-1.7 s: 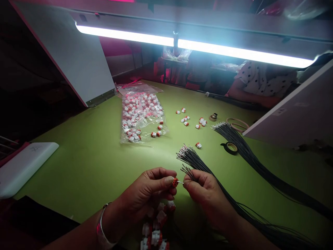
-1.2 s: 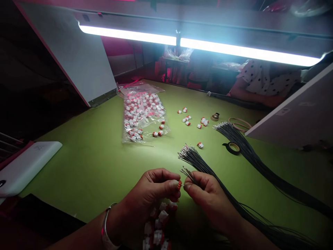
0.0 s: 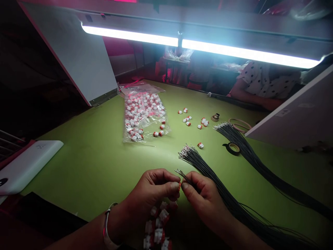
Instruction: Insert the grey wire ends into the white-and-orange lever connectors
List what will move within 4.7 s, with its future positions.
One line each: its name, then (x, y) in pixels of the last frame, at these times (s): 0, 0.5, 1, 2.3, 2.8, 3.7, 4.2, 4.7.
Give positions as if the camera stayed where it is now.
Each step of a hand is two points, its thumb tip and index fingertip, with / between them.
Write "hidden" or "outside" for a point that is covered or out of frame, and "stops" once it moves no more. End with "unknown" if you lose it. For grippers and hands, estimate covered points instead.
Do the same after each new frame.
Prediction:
white-and-orange lever connector: hidden hidden hidden (168, 160) (175, 184) (178, 190) (175, 194) hidden
handful of white-and-orange connectors: hidden hidden (154, 128) (153, 149) stops
small bunch of grey wires: (185, 178) (185, 170) (184, 170) (189, 171) (193, 177) (187, 179) (188, 172) (185, 174)
left hand: (180, 186)/(178, 184) (163, 148)/(166, 144) (162, 123)/(161, 119) (170, 162)/(172, 161) (176, 180)/(176, 179) (181, 189)/(178, 189) (180, 197)/(178, 197) (151, 166)/(153, 169)
right hand: (183, 182)/(186, 193) (184, 174)/(185, 179) (182, 173)/(185, 179) (186, 174)/(188, 179) (186, 183)/(191, 192) (182, 186)/(187, 196) (185, 178)/(186, 187) (184, 179)/(185, 182)

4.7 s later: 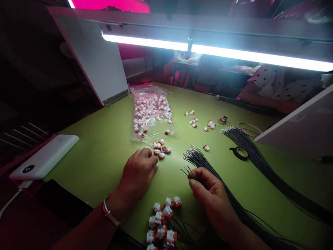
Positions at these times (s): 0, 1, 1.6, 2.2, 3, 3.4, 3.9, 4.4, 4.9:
white-and-orange lever connector: (156, 164) (177, 185) (180, 191) (179, 190) (173, 186) (170, 184) hidden hidden hidden
white-and-orange lever connector: (151, 157) (151, 157) (151, 157) (151, 157) (151, 157) (151, 159) (171, 178) (173, 180) (176, 186)
small bunch of grey wires: (189, 174) (198, 180) (196, 182) (192, 183) (189, 174) (191, 174) (190, 179) (190, 180) (191, 182)
left hand: (156, 164)/(158, 167) (178, 178)/(181, 183) (183, 189)/(178, 192) (180, 187)/(177, 190) (177, 190)/(172, 198) (153, 161)/(154, 156) (174, 175)/(176, 171) (175, 180)/(176, 174) (176, 179)/(180, 180)
right hand: (188, 178)/(189, 181) (187, 184)/(192, 194) (185, 189)/(193, 199) (185, 187)/(190, 199) (188, 176)/(191, 187) (187, 176)/(188, 184) (188, 181)/(194, 188) (185, 183)/(191, 193) (186, 186)/(193, 196)

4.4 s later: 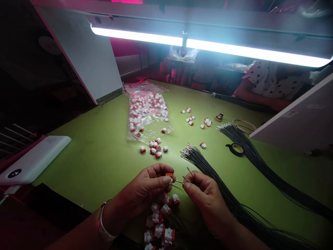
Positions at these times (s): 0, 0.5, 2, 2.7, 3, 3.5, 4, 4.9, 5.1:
white-and-orange lever connector: (170, 178) (173, 185) (174, 189) (167, 181) hidden hidden hidden hidden hidden
white-and-orange lever connector: (158, 155) (158, 155) (158, 155) (158, 157) (167, 173) (171, 178) (172, 179) (176, 185) (174, 184)
left hand: (173, 179)/(173, 173) (174, 178)/(177, 179) (177, 185)/(174, 190) (163, 162)/(166, 162) (172, 171)/(172, 168) (174, 176)/(173, 172) (175, 179)/(172, 176) (180, 188)/(176, 182) (178, 188)/(174, 183)
right hand: (182, 182)/(189, 191) (183, 184)/(191, 194) (180, 184)/(184, 196) (182, 179)/(186, 185) (184, 178)/(189, 188) (180, 184)/(185, 194) (180, 184)/(186, 195) (180, 183)/(186, 197) (181, 181)/(185, 193)

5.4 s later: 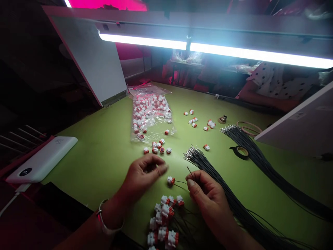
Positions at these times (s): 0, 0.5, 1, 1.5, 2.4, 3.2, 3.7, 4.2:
white-and-orange lever connector: (146, 151) (158, 163) (175, 180) (175, 182) (178, 185) (180, 187) (179, 187) hidden
small bunch of grey wires: (191, 175) (183, 181) (185, 184) (184, 184) (184, 185) (184, 186) (184, 186) (198, 207)
left hand: (164, 166)/(161, 165) (165, 162)/(162, 159) (178, 180)/(177, 175) (179, 182)/(175, 178) (181, 187)/(177, 183) (182, 191)/(178, 185) (182, 190)/(178, 185) (187, 193)/(190, 189)
right hand: (188, 178)/(187, 184) (183, 184)/(183, 187) (186, 183)/(190, 193) (185, 181)/(188, 194) (185, 186)/(188, 198) (184, 186)/(188, 199) (184, 187)/(188, 200) (210, 170)/(210, 173)

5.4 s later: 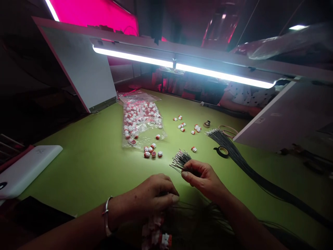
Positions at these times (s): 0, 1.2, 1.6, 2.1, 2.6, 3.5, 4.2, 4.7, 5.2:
white-and-orange lever connector: (153, 154) (172, 175) (172, 177) (172, 179) (174, 182) (174, 181) (162, 185) hidden hidden
white-and-orange lever connector: (160, 154) (160, 154) (160, 154) (160, 154) (160, 154) (160, 154) (161, 156) (171, 172) (173, 175)
small bunch of grey wires: (182, 167) (182, 169) (182, 169) (182, 170) (182, 172) (180, 174) (181, 170) stops
left hand: (177, 195)/(177, 198) (173, 175)/(175, 173) (173, 173)/(174, 177) (173, 172)/(175, 180) (177, 178)/(175, 181) (177, 176)/(174, 185) (166, 160)/(166, 161) (173, 170)/(172, 168) (175, 174)/(174, 171)
right hand: (182, 173)/(184, 176) (182, 176)/(185, 181) (182, 176)/(186, 183) (183, 176)/(188, 186) (181, 179)/(187, 188) (179, 179)/(180, 189) (182, 173)/(182, 178) (182, 174)/(182, 180) (181, 175)/(183, 184)

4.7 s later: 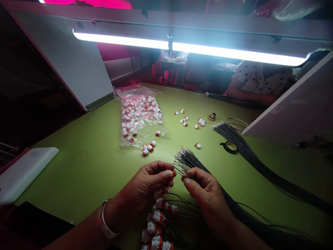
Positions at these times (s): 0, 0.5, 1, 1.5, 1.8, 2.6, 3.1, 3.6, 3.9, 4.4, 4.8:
white-and-orange lever connector: (172, 174) (174, 178) (175, 182) (177, 186) (179, 185) (163, 189) (163, 189) hidden hidden hidden hidden
white-and-orange lever connector: (146, 152) (146, 152) (146, 152) (146, 152) (146, 152) (146, 152) (157, 163) (168, 181) (169, 182) (172, 185) (172, 184)
small bunch of grey wires: (184, 172) (185, 172) (185, 174) (185, 176) (184, 176) (183, 170) (182, 172) (182, 174) (181, 175) (183, 182) (182, 181)
left hand: (174, 174)/(173, 169) (176, 178)/(175, 174) (176, 182)/(175, 178) (179, 188)/(176, 183) (180, 188)/(178, 184) (162, 168)/(160, 169) (161, 165)/(160, 158) (172, 172)/(173, 172) (175, 172)/(172, 182) (175, 179)/(172, 185) (176, 180)/(173, 184)
right hand: (184, 178)/(185, 184) (184, 178)/(186, 188) (184, 182)/(187, 192) (182, 184)/(186, 195) (181, 182)/(185, 192) (188, 173)/(188, 178) (183, 177)/(184, 180) (181, 182)/(185, 189) (180, 184)/(183, 193) (180, 189)/(183, 198) (181, 185)/(181, 196)

